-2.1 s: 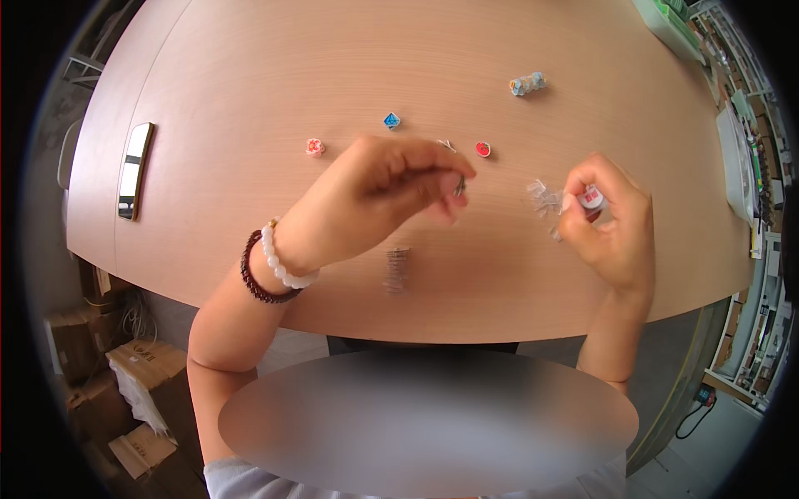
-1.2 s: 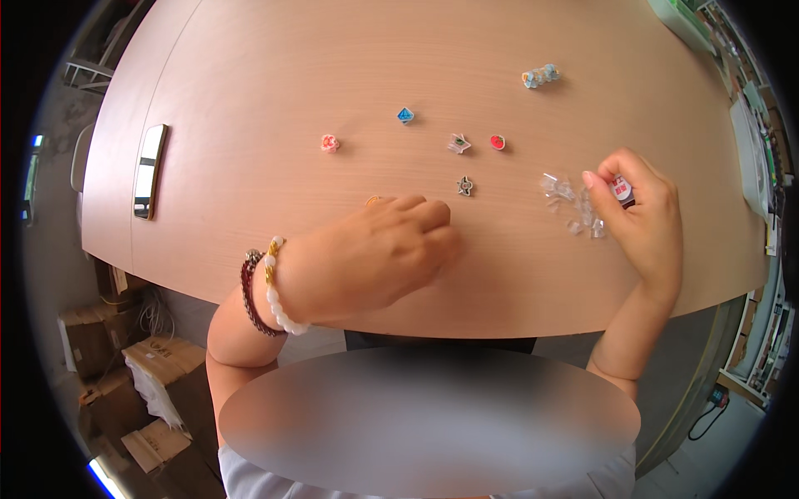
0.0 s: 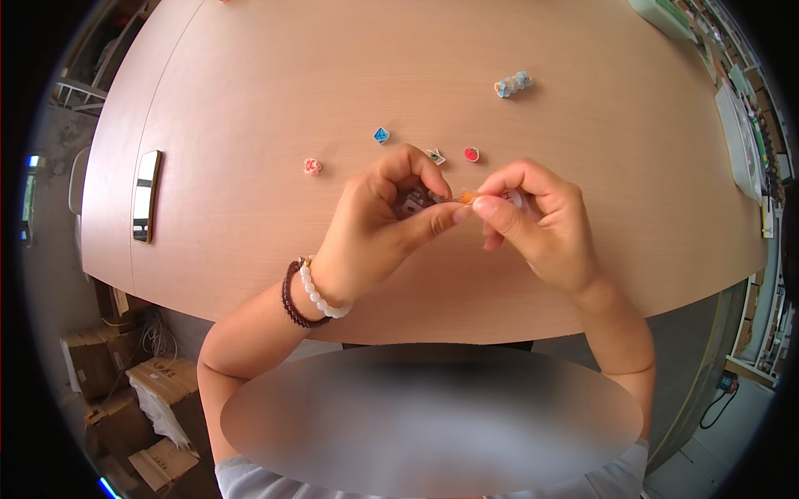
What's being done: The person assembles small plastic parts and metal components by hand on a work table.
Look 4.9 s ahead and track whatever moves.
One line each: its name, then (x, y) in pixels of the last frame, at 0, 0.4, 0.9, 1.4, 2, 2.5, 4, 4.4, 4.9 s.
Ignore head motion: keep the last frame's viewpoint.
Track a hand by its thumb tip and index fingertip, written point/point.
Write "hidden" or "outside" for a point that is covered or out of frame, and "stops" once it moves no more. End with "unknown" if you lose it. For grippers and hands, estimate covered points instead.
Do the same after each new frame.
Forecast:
small clear square tool with round label: (513, 201) (521, 209) (524, 178) (493, 193) (489, 195) (486, 195) (490, 185) (489, 189) (513, 189)
stack of small metal charms: (416, 201) (417, 208) (418, 217) (418, 207) (413, 205) (418, 205) (422, 208) (419, 215) (398, 195)
orange charm: (467, 197) (475, 220) (468, 189) (466, 192) (470, 192) (469, 195) (476, 192) (477, 193) (473, 177)
left hand: (451, 207)/(448, 190) (462, 198)/(461, 223) (453, 185)/(461, 185) (460, 207)/(451, 204) (458, 205)/(459, 197) (462, 206)/(461, 199) (456, 207)/(459, 195) (455, 208)/(457, 199) (457, 187)/(461, 174)
right hand: (480, 203)/(479, 200) (490, 211)/(494, 214) (516, 176)/(509, 166) (497, 187)/(494, 188) (497, 185)/(488, 185) (484, 197)/(483, 195) (495, 183)/(497, 178) (484, 193)/(487, 188) (499, 191)/(501, 169)

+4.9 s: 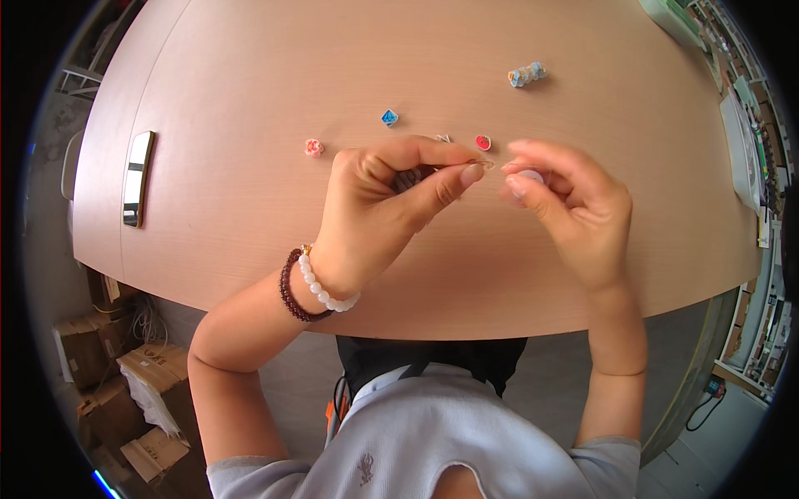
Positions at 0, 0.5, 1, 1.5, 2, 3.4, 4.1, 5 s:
small clear square tool with round label: (528, 180) (531, 197) (534, 215) (537, 233) (579, 208) (500, 186) (499, 173) (496, 174)
stack of small metal charms: (409, 180) (422, 190) (430, 195) (427, 187) hidden (416, 181) (437, 172) (429, 182)
orange charm: (484, 165) (492, 177) (494, 185) (486, 181) (354, 210) hidden hidden hidden
small pink and silver charm: hidden hidden hidden hidden hidden (450, 159) (472, 169) (474, 172)
left hand: (470, 174)/(475, 161) (479, 192)/(484, 175) (486, 200)/(488, 170) (482, 196)/(490, 166) (304, 135)/(319, 123) (447, 163)/(462, 145) (469, 181)/(473, 160) (461, 187)/(470, 169)
right hand: (513, 181)/(517, 158) (510, 179)/(508, 163) (503, 186)/(521, 195) (515, 201)/(532, 218) (573, 203)/(578, 199) (504, 186)/(502, 186) (505, 168)/(501, 171) (496, 177)/(497, 178)

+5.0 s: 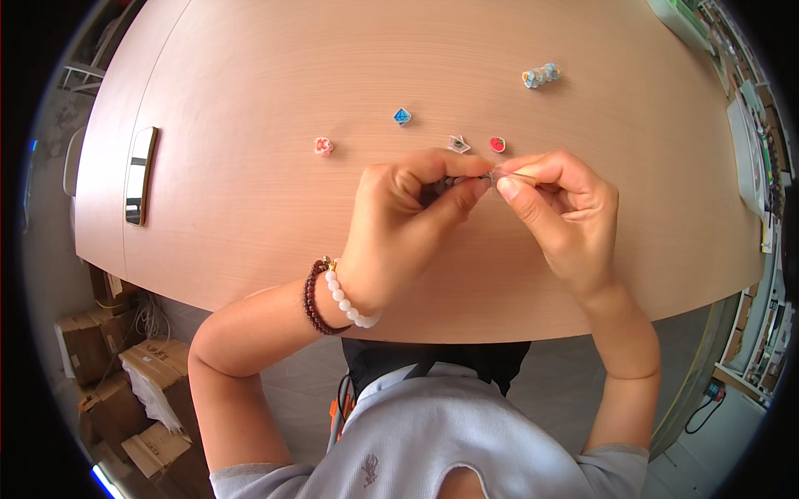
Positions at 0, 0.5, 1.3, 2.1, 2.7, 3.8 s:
small clear square tool with round label: (512, 180) hidden hidden (541, 208) hidden (564, 182)
stack of small metal charms: (443, 186) (449, 170) (436, 205) (466, 181) (472, 196) (434, 209)
small pink and silver charm: (489, 176) (499, 164) (510, 190) (505, 180) (510, 201) (476, 187)
left hand: (476, 191)/(485, 173) (486, 176)/(493, 153) (495, 203)/(502, 188) (493, 194)/(501, 170) (501, 214)/(512, 190) (475, 188)/(494, 163)
right hand: (512, 182)/(512, 184) (539, 172)/(538, 156) (518, 186)/(533, 194) (515, 192)/(532, 184) (529, 207)/(543, 214) (558, 191)/(556, 168)

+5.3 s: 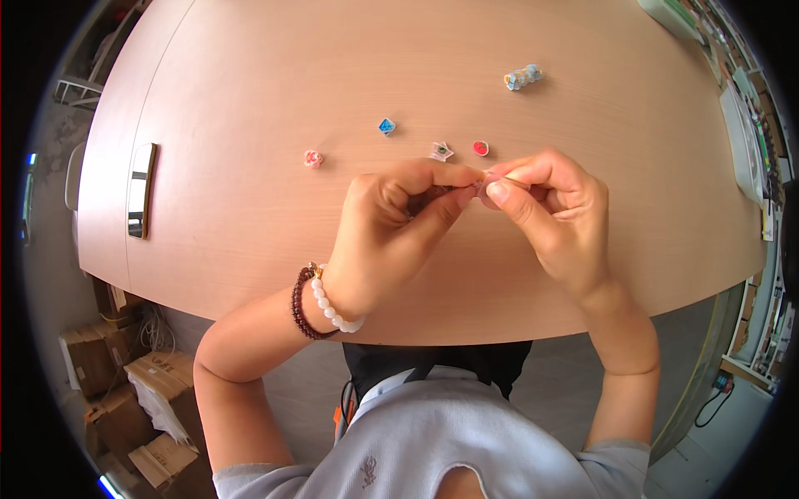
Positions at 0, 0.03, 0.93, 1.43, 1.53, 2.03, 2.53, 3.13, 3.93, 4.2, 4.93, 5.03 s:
small clear square tool with round label: (496, 191) (495, 191) (500, 175) (498, 176) (495, 182) (504, 175) (495, 183) (491, 199) hidden hidden (583, 210) (582, 213)
stack of small metal charms: hidden hidden (434, 180) (436, 175) (437, 174) (440, 169) (448, 191) (448, 197) (448, 205) (445, 202) hidden hidden
small pink and silver charm: (478, 186) (477, 186) (478, 170) (480, 173) (479, 175) (470, 160) (477, 178) (473, 195) (481, 207) (485, 208) (412, 193) (411, 195)
left hand: (464, 195)/(475, 179) (464, 195)/(475, 180) (464, 180)/(477, 164) (462, 186)/(473, 171) (464, 186)/(474, 172) (468, 172)/(462, 148) (462, 193)/(464, 162) (460, 206)/(468, 178) (477, 217)/(478, 180) (487, 218)/(486, 207) (406, 192)/(409, 197) (404, 191)/(407, 193)
right hand: (499, 183)/(503, 192) (498, 184)/(503, 194) (501, 177)/(505, 180) (496, 179)/(503, 185) (492, 182)/(502, 188) (511, 173)/(514, 177) (506, 179)/(508, 185) (496, 196)/(498, 192) (498, 210)/(508, 207) (501, 211)/(524, 224) (574, 213)/(583, 211) (571, 217)/(583, 215)

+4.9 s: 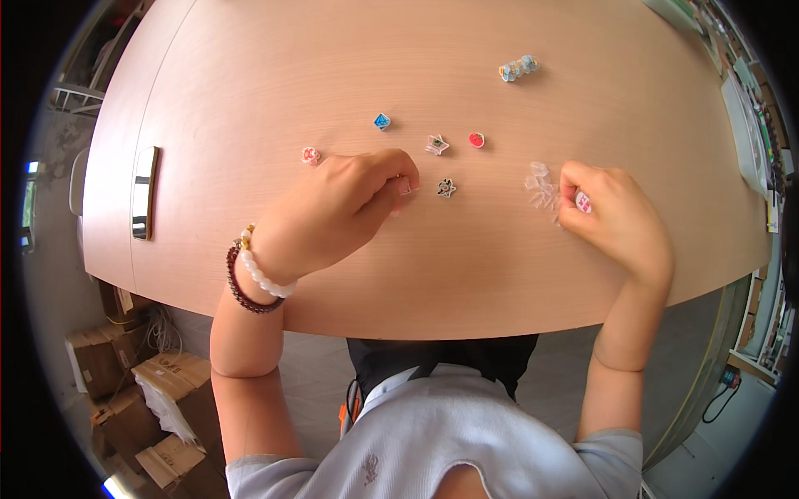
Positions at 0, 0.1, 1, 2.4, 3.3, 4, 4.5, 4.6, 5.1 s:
small clear square tool with round label: (583, 202) (582, 205) (545, 173) (500, 176) (497, 177) (529, 196) (527, 200) (528, 206) (522, 191)
stack of small metal charms: hidden hidden (388, 197) (417, 206) (417, 207) (428, 192) (426, 192) (414, 194) (407, 194)
dark star-shaped charm: hidden hidden (440, 165) (475, 177) (475, 174) (486, 169) (485, 181) (475, 184) (462, 182)
left hand: (402, 188)/(405, 192) (400, 187)/(404, 188) (433, 164)/(454, 158) (461, 186)/(462, 180) (462, 183)/(463, 170) (464, 190)/(466, 160) (466, 204)/(471, 176) (461, 197)/(463, 168) (447, 201)/(451, 175)
right hand: (573, 205)/(583, 203) (571, 209)/(583, 206) (533, 174)/(521, 164) (497, 178)/(496, 179) (495, 182)/(492, 178) (498, 173)/(499, 152) (500, 177)/(514, 183) (499, 187)/(512, 192) (494, 186)/(503, 172)

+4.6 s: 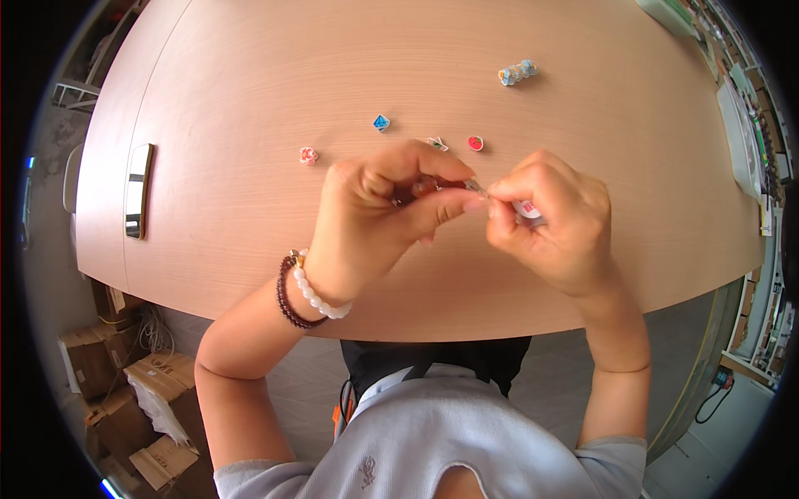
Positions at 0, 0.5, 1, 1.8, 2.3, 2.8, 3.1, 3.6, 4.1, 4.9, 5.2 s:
small clear square tool with round label: (528, 210) (523, 195) (520, 205) (588, 199) (528, 178) (515, 205) (516, 175) (495, 190) (482, 201) hidden hidden
stack of small metal charms: (415, 196) (407, 195) (418, 205) (411, 227) (406, 240) (417, 201) (411, 179) hidden hidden hidden hidden
dark star-shaped charm: (474, 187) (462, 184) (470, 202) (449, 192) hidden hidden hidden hidden hidden hidden hidden
orange charm: hidden hidden hidden hidden (447, 185) (469, 200) (458, 171) (470, 186) (464, 201) (465, 192) (465, 192)
left hand: (462, 200)/(464, 171) (447, 203)/(453, 177) (455, 222)/(464, 196) (427, 200)/(450, 165) (447, 189)/(470, 151) (452, 204)/(457, 187) (453, 177)/(451, 190) (444, 201)/(447, 202) (442, 211)/(446, 209) (446, 209)/(439, 208) (451, 208)/(445, 204)
right hand: (500, 191)/(513, 196) (495, 189)/(505, 176) (491, 197)/(503, 197) (566, 206)/(585, 206) (521, 179)/(505, 162) (487, 205)/(492, 200) (515, 174)/(499, 144) (499, 180)/(498, 186) (479, 200)/(487, 207) (486, 194)/(479, 173) (489, 201)/(483, 179)

